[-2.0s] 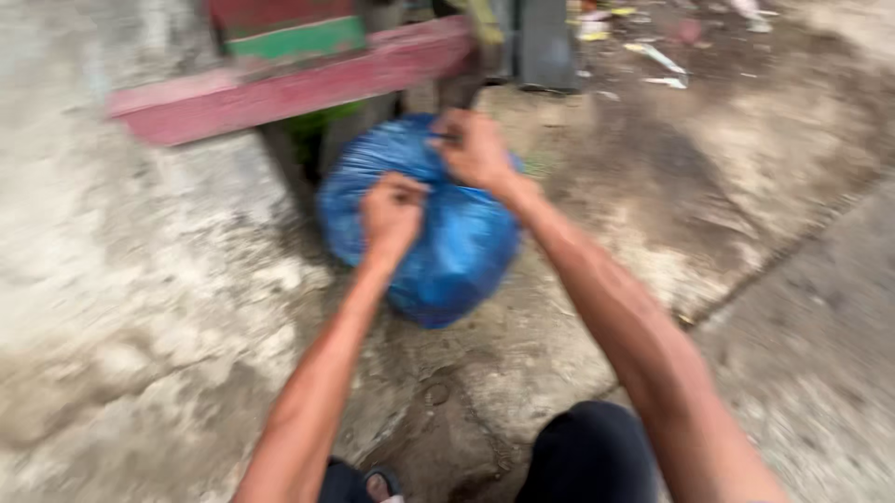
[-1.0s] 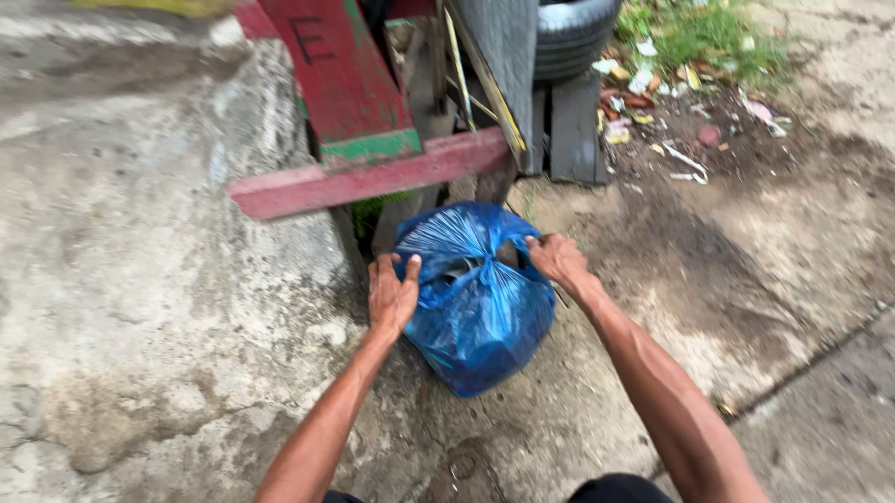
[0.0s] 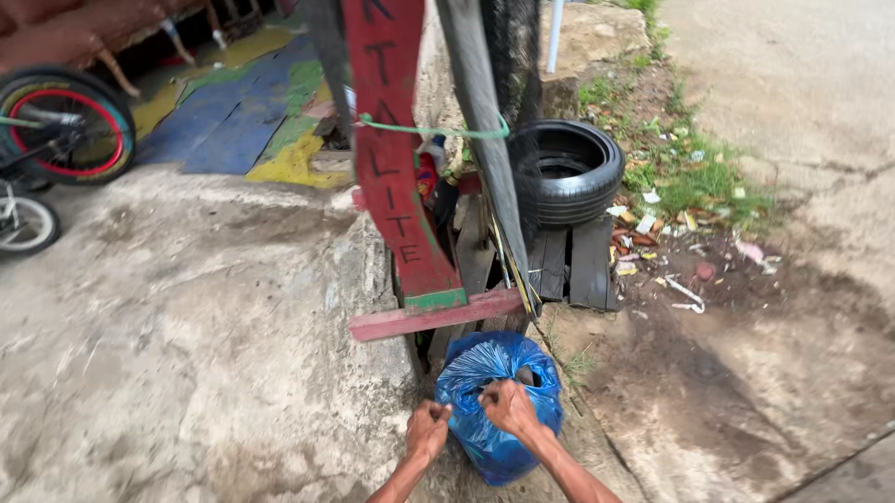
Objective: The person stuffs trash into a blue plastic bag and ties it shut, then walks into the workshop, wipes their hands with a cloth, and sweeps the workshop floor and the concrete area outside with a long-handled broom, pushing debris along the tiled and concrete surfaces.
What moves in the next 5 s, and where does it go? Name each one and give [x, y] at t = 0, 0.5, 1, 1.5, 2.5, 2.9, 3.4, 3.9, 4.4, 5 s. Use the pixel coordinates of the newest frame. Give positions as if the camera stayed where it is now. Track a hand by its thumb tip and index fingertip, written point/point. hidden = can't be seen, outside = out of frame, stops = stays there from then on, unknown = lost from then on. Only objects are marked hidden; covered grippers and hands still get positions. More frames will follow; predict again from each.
left hand: [456, 401]/[444, 406] [324, 458]/[323, 485] outside [3, 433]/outside outside [8, 219]/[2, 234] [62, 130]/[62, 139] [92, 77]/[94, 92] [122, 47]/[123, 59] [169, 8]/[171, 21]
right hand: [481, 396]/[483, 395] [394, 417]/[400, 415] [167, 435]/[186, 434] [181, 332]/[198, 348] [146, 232]/[162, 245] [120, 174]/[133, 182] [125, 82]/[143, 99] [141, 2]/[134, 23] outside/[187, 27] [247, 20]/[249, 28]

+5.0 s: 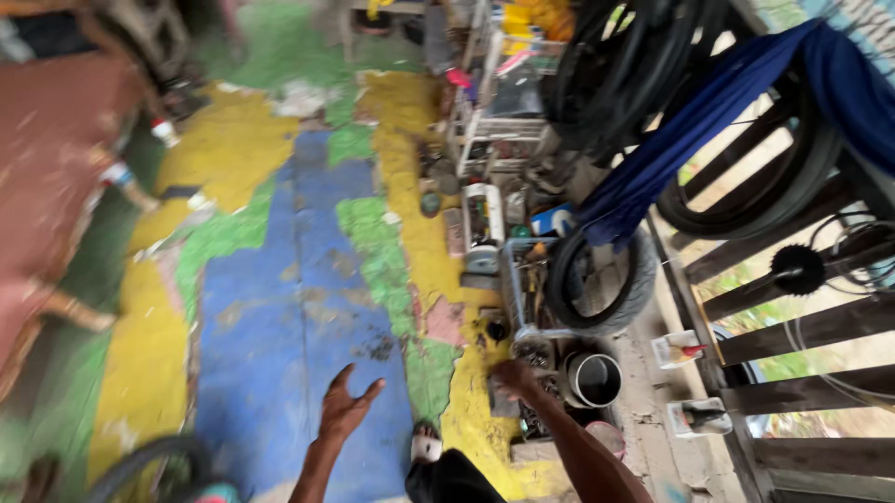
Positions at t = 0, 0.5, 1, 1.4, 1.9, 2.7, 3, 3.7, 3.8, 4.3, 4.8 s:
left hand: [382, 385]/[347, 365] [366, 277]/[340, 267] [358, 172]/[341, 163] [357, 122]/[342, 111] [376, 63]/[364, 59] outside outside outside outside outside outside
right hand: [489, 365]/[486, 369] [453, 264]/[449, 261] [433, 170]/[437, 177] [426, 127]/[424, 133] [424, 64]/[423, 69] outside/[389, 4] outside outside outside outside outside

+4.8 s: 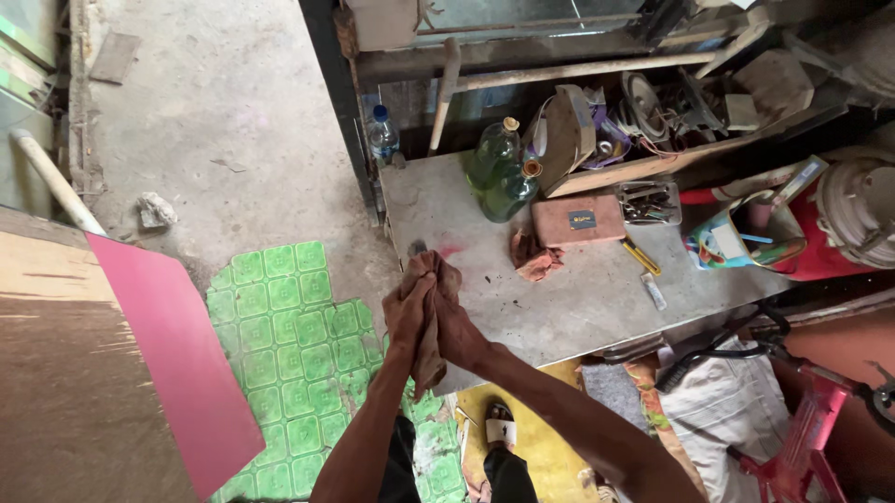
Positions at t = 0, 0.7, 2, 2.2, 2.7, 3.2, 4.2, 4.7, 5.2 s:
large reddish-brown cloth: [429, 314] [445, 323] [455, 315] [453, 315] [477, 294] [445, 318] [451, 270] stops
left hand: [428, 278]/[427, 282] [446, 320]/[441, 302] [472, 322]/[478, 314] [463, 331]/[468, 312] [447, 317]/[445, 294] [462, 337]/[461, 315] [407, 349]/[392, 322] [371, 287]/[361, 272] [285, 384]/[245, 316]
right hand: [427, 311]/[418, 288] [439, 336]/[426, 308] [456, 340]/[461, 327] [457, 339]/[462, 323] [486, 290]/[469, 300] [442, 318]/[439, 300] [444, 291]/[444, 278] [441, 290]/[444, 274] [439, 289]/[438, 268]

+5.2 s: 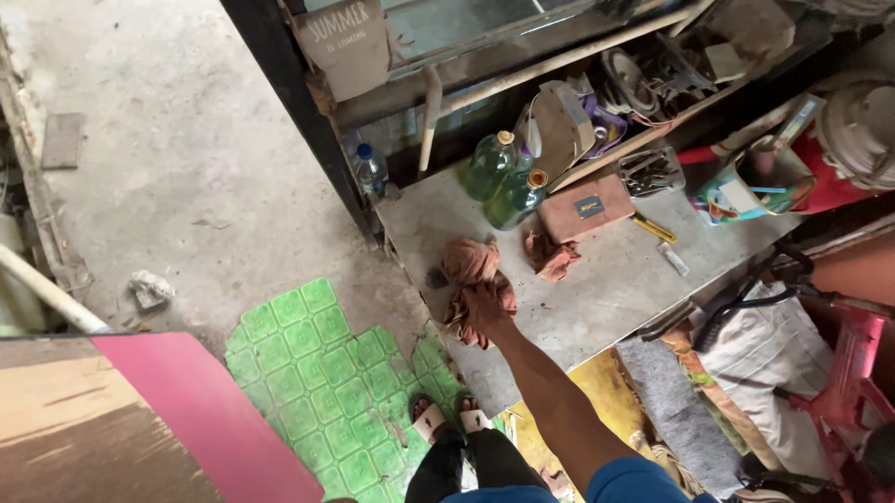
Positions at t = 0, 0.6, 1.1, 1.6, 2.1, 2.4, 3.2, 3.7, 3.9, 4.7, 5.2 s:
large reddish-brown cloth: [475, 286] [411, 315] [374, 321] [452, 262] [443, 225] [441, 229] [433, 230] stops
wooden door with pink strip: [112, 426] [112, 426] [112, 426] [112, 426] [112, 426] [112, 426] [112, 426] [112, 426] [112, 426] outside outside
left hand: outside [403, 299]/[420, 292] [385, 305]/[395, 315] [341, 275]/[341, 287] [333, 240]/[332, 247] [309, 229]/[310, 233] [343, 254]/[341, 258] [319, 316]/[314, 321] [288, 360]/[283, 364] outside outside
right hand: [467, 305]/[460, 284] [419, 306]/[416, 286] [400, 290]/[403, 306] [463, 232]/[483, 237] [445, 218]/[494, 199] [436, 226]/[480, 224] [391, 269]/[405, 257] [303, 295]/[305, 284] [266, 359]/[263, 346] outside outside

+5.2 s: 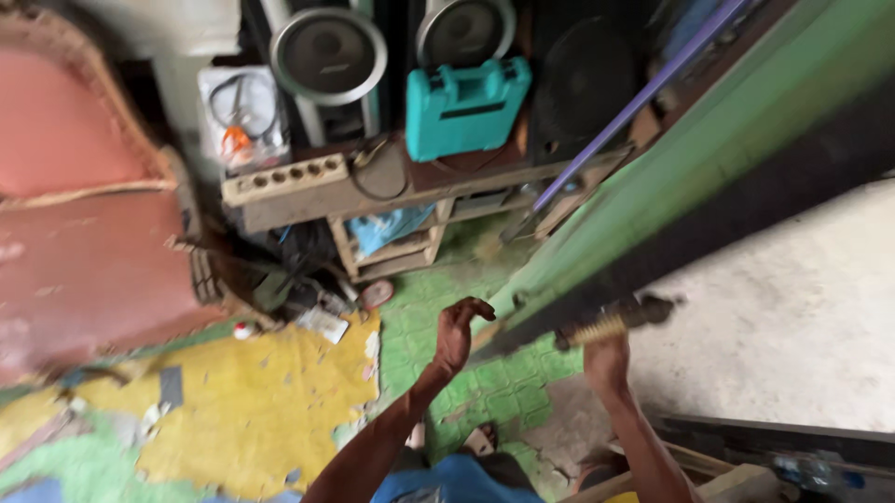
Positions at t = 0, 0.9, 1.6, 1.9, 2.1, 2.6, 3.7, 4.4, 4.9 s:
wooden door with pink strip: [685, 196] outside [783, 253] [556, 167] [509, 153] [463, 144] [489, 121] stops
purple-handled broom: [615, 129] [857, 140] [495, 201] [364, 263] [350, 316] [399, 285] [738, 433] [717, 267] [758, 280]
left hand: [475, 303]/[489, 314] outside [541, 221]/[546, 215] [401, 280]/[408, 273] [383, 322]/[393, 309] [454, 294]/[464, 274] [683, 294]/[680, 266] [724, 132]/[700, 91] [716, 112]/[726, 71]
right hand: [604, 325]/[592, 320] [782, 401]/[780, 402] [622, 360]/[618, 348] [542, 301]/[530, 281] [508, 253]/[493, 239] [442, 200]/[444, 189] [723, 406]/[719, 410] [739, 294]/[737, 294] [750, 256]/[748, 256]

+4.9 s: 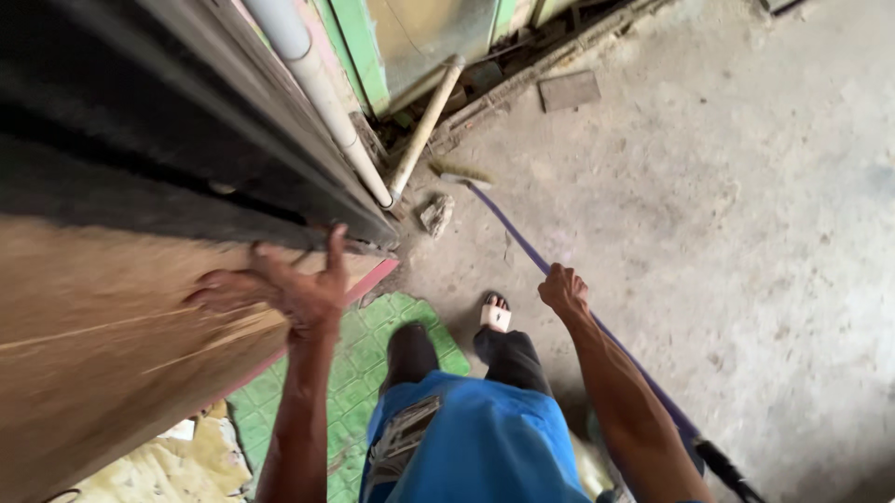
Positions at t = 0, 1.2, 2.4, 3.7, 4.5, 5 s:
purple-handled broom: [573, 296] [555, 225] [539, 238] [451, 406] outside outside
left hand: [337, 233]/[246, 245] [321, 243]/[245, 278] [309, 237]/[244, 281] [425, 335]/[438, 315] outside [408, 500]/outside
right hand: [550, 284]/[554, 276] [601, 258]/[602, 250] [588, 268]/[589, 261] [429, 466]/[433, 461] outside outside

